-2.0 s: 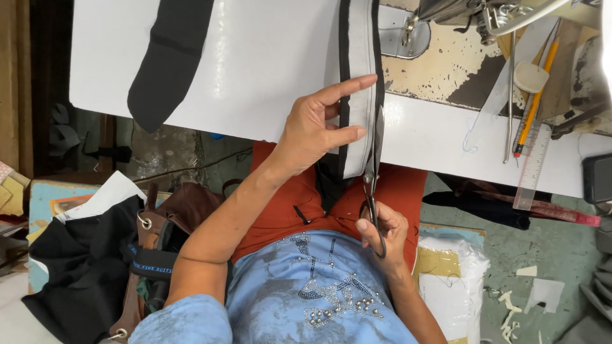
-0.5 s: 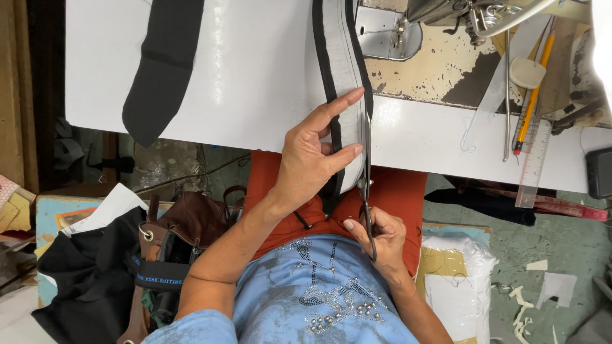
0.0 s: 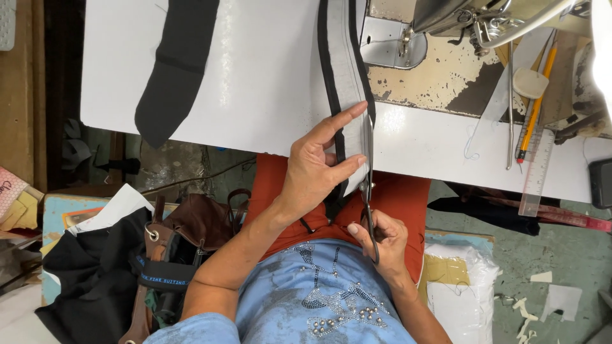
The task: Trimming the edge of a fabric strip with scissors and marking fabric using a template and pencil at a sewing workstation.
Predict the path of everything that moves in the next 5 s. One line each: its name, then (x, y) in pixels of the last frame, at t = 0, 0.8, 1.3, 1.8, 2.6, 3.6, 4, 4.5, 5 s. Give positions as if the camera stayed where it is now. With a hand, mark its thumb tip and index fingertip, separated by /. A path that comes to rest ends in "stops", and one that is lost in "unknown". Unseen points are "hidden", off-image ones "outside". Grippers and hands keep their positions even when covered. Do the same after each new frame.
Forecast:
grey interfaced fabric strip with black edges: (344, 81) (357, 71) (353, 85) (355, 96) (354, 97) (347, 100) (355, 122) (353, 127) (356, 135)
left hand: (364, 159)/(361, 108) (363, 128)/(365, 84) (365, 149)/(365, 98) (366, 159)/(366, 111) (364, 158)/(367, 111) (353, 129)/(357, 74) (362, 151)/(365, 99) (360, 150)/(363, 101) (362, 161)/(365, 108)

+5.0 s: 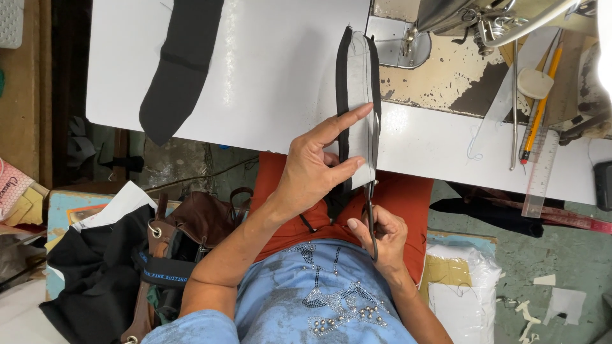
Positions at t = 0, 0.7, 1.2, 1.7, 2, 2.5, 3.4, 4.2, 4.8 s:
grey interfaced fabric strip with black edges: (359, 136) (351, 108) (361, 126) (357, 127) (361, 134) (358, 135) (355, 134) (358, 141) (357, 144)
left hand: (364, 161)/(368, 108) (353, 130)/(355, 78) (360, 149)/(360, 103) (358, 150)/(356, 103) (361, 158)/(359, 112) (363, 152)/(359, 112) (359, 147)/(358, 113) (366, 155)/(363, 122) (358, 159)/(362, 126)

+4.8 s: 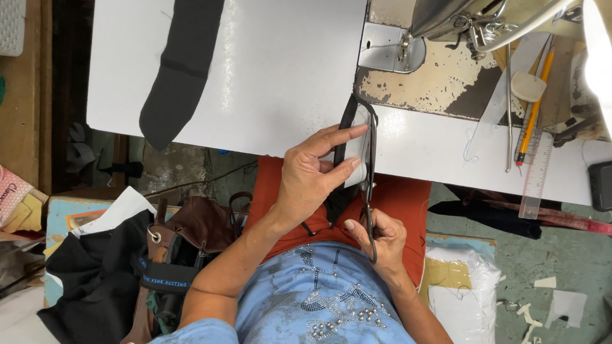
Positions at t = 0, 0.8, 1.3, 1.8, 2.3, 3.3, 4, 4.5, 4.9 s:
grey interfaced fabric strip with black edges: (355, 148) (353, 156) (352, 157) (346, 156) (341, 155) (332, 159) (329, 162) (322, 163) (320, 157)
left hand: (357, 163)/(360, 131) (354, 167)/(366, 132) (353, 170)/(369, 134) (346, 167)/(362, 130) (339, 164)/(362, 126) (327, 170)/(359, 132) (322, 173)/(357, 138) (310, 174)/(351, 143) (311, 168)/(349, 136)
right hand: (348, 221)/(364, 238) (356, 223)/(369, 237) (355, 219)/(369, 235) (353, 224)/(370, 238) (353, 224)/(370, 240) (358, 233)/(372, 245) (355, 226)/(375, 240) (354, 229)/(375, 241) (362, 226)/(381, 241)

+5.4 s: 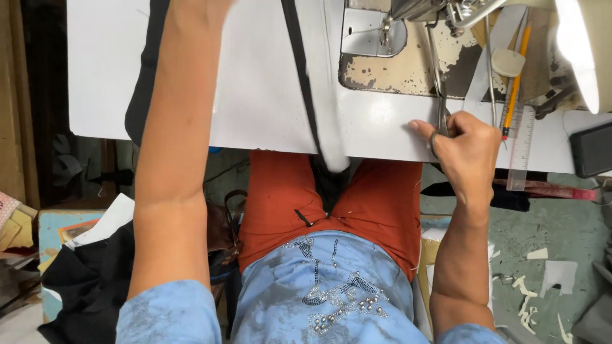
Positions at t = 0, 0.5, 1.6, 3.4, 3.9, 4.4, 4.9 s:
grey interfaced fabric strip with black edges: (314, 62) hidden (323, 70) (300, 39) stops
metal tailoring scissors: (441, 100) (426, 70) (419, 65) stops
brown cardboard strip: (535, 57) (535, 57) (535, 57) hidden (569, 181) outside outside
right hand: (413, 122)/(460, 146) (422, 109)/(433, 93) (502, 112)/(496, 88) unknown

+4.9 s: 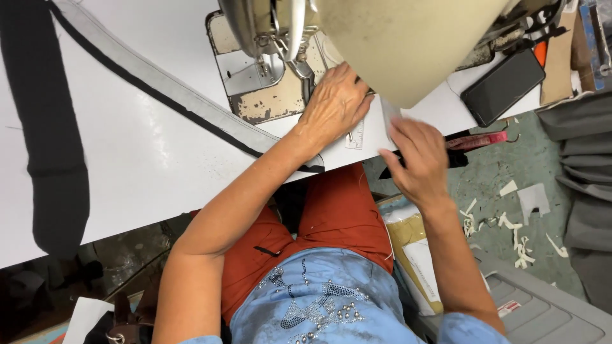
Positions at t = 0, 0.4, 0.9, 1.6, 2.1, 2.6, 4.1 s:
grey interfaced fabric strip with black edges: (177, 97) (177, 97) (178, 115) (198, 148) (214, 148) (212, 154) (218, 149)
curved pale collar template: (391, 115) (382, 87) (397, 151) (193, 149) (200, 155) (182, 165) (154, 155)
left hand: (372, 94)/(367, 81) (373, 93)/(374, 80) (239, 163)/(206, 123) (238, 178)/(236, 171) (146, 130)/(135, 119) (162, 138)/(144, 132) (157, 142)/(115, 114)
right hand: (380, 149)/(390, 131) (401, 157)/(412, 157) (436, 216)/(435, 180) (273, 174)/(259, 150) (288, 166)/(267, 151) (259, 182)/(241, 153) (240, 171)/(227, 149)

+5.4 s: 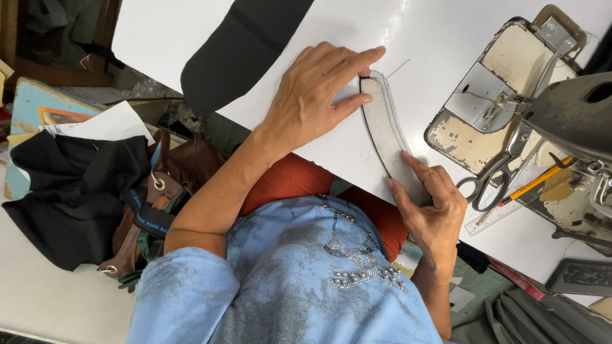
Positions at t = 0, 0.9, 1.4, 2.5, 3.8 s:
curved pale collar template: (387, 141) (383, 143) (383, 143) (382, 142) (407, 176)
left hand: (370, 97)/(380, 53) (366, 99)/(373, 51) (365, 98)/(373, 50) (364, 96)/(374, 53) (359, 179)/(379, 110)
right hand: (388, 181)/(408, 156) (388, 181)/(404, 156) (386, 181)/(403, 156) (386, 180)/(403, 155) (492, 188)/(511, 176)

